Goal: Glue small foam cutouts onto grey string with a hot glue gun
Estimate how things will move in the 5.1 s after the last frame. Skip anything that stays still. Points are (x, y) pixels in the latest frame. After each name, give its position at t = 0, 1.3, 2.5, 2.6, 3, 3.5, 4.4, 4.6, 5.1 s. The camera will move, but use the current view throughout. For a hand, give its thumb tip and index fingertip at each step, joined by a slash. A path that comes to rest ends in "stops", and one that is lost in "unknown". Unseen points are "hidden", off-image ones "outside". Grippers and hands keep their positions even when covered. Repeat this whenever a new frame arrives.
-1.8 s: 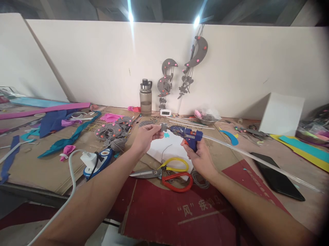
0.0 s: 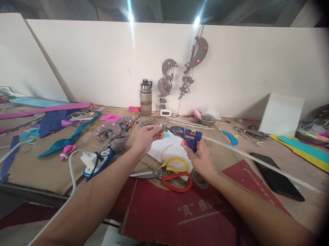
blue hot glue gun: (189, 136) hidden (195, 140) (195, 140) (198, 152) stops
teal and grey foam flower cutout: (164, 127) (163, 127) (158, 126) (158, 127) (166, 132) (171, 139) (157, 126) (157, 125) (152, 119)
scissors with red and yellow handles: (167, 174) (167, 174) (167, 174) (167, 174) (167, 174) (167, 174) (167, 174) (167, 174) (167, 163)
left hand: (163, 127)/(162, 130) (161, 126)/(160, 129) (157, 126)/(154, 125) (157, 127)/(156, 124) (162, 135)/(167, 131) (167, 139)/(172, 137) (161, 126)/(157, 128) (159, 126)/(155, 126) (155, 120)/(152, 122)

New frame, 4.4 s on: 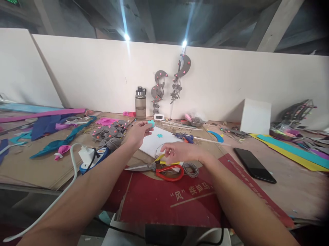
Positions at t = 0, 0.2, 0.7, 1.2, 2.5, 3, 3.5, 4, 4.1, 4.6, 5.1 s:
teal and grey foam flower cutout: (151, 124) (150, 123) (146, 117) (151, 118) (165, 145) (139, 117) (143, 114) (155, 126) (156, 128) (160, 135) (163, 142)
scissors with red and yellow handles: (161, 168) (160, 167) (160, 155) (157, 153) (185, 120) (166, 137) (149, 173) (147, 175) stops
coil of grey string: (190, 169) (190, 169) (190, 169) (190, 169) (190, 169) (190, 169) (190, 169) (190, 169) (190, 169) (190, 169) (178, 174)
left hand: (154, 124)/(151, 126) (152, 123)/(149, 125) (149, 117)/(146, 119) (153, 119)/(150, 121) (169, 147)/(164, 146) (142, 119)/(139, 119) (144, 116)/(140, 118) (158, 128)/(155, 127) (159, 130)/(155, 129) (161, 136)/(159, 136) (165, 144)/(165, 143)
right hand: (166, 162)/(162, 153) (171, 173)/(159, 160) (165, 161)/(159, 149) (158, 158)/(156, 152) (181, 124)/(184, 117) (160, 141)/(163, 134) (153, 178)/(147, 169) (165, 141)/(165, 147) (167, 138)/(167, 143) (164, 149)/(164, 150) (169, 135)/(171, 137)

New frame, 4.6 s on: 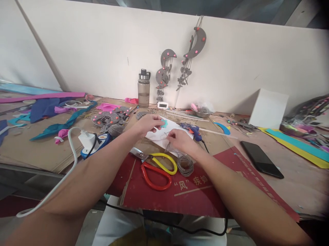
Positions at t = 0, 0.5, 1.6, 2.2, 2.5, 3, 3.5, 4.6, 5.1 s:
teal and grey foam flower cutout: (164, 124) (168, 131) (153, 108) (134, 95) (118, 88) (142, 110) (161, 124) (136, 94) (145, 112)
coil of grey string: (185, 164) (185, 165) (178, 146) (176, 130) (180, 130) (178, 143) (179, 145) (150, 119) (153, 147)
left hand: (166, 124)/(164, 125) (170, 133)/(170, 132) (153, 109)/(151, 108) (134, 92)/(134, 96) (116, 86)/(118, 90) (141, 109)/(138, 109) (162, 128)/(161, 125) (135, 89)/(137, 92) (136, 110)/(135, 110)
right hand: (168, 138)/(168, 140) (175, 124)/(177, 126) (199, 111)/(203, 115) (223, 103)/(225, 108) (240, 99)/(243, 104) (198, 110)/(202, 110) (179, 150)/(184, 149) (156, 124)/(156, 121) (171, 135)/(167, 134)

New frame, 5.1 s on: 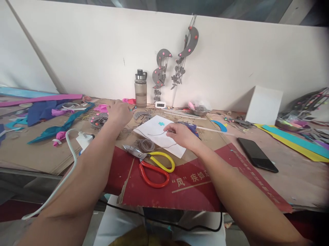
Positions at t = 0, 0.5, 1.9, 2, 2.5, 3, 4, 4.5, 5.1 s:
teal and grey foam flower cutout: (143, 112) (148, 122) (172, 119) (171, 120) (163, 118) (146, 107) (165, 114) (163, 114) (160, 108)
short length of grey string: (163, 141) (158, 138) (179, 132) (180, 133) (179, 130) (173, 129) (177, 127) (176, 130) (174, 130)
left hand: (133, 111)/(133, 110) (147, 126)/(148, 125) (172, 120)/(171, 123) (173, 123)/(172, 125) (166, 119)/(164, 121) (148, 106)/(144, 109) (166, 115)/(165, 116) (165, 114)/(162, 115) (162, 109)/(160, 112)
right hand: (168, 134)/(164, 133) (169, 149)/(167, 140) (180, 125)/(179, 124) (180, 125)/(179, 123) (181, 123)/(177, 125) (185, 137)/(186, 144) (173, 96)/(171, 96) unknown

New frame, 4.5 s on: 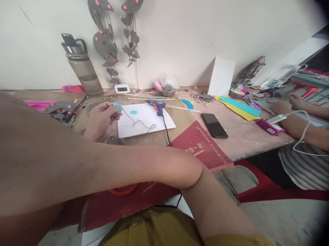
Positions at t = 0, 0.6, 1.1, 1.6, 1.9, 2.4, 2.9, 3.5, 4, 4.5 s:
teal and grey foam flower cutout: (118, 107) (109, 101) (107, 101) (105, 99) (108, 99) (108, 99) (112, 100) (113, 103) (108, 99) (102, 97)
left hand: (121, 107)/(117, 110) (113, 103)/(113, 107) (109, 101)/(108, 104) (108, 99)/(108, 103) (112, 100)/(112, 101) (112, 100)/(111, 102) (114, 103)/(115, 102) (115, 103)/(114, 105) (112, 101)/(110, 102) (104, 99)/(101, 100)

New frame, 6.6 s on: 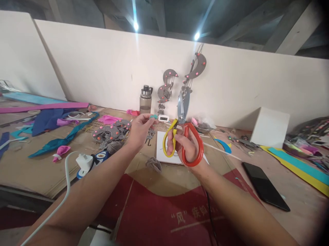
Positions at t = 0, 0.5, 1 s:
teal and grey foam flower cutout: (153, 118) (176, 151) (179, 151)
scissors with red and yellow handles: (181, 130) (203, 122) hidden
left hand: (157, 119)/(155, 118) (177, 151)/(176, 152) (179, 152)/(180, 151)
right hand: (174, 135)/(170, 136) (193, 123)/(185, 121) unknown

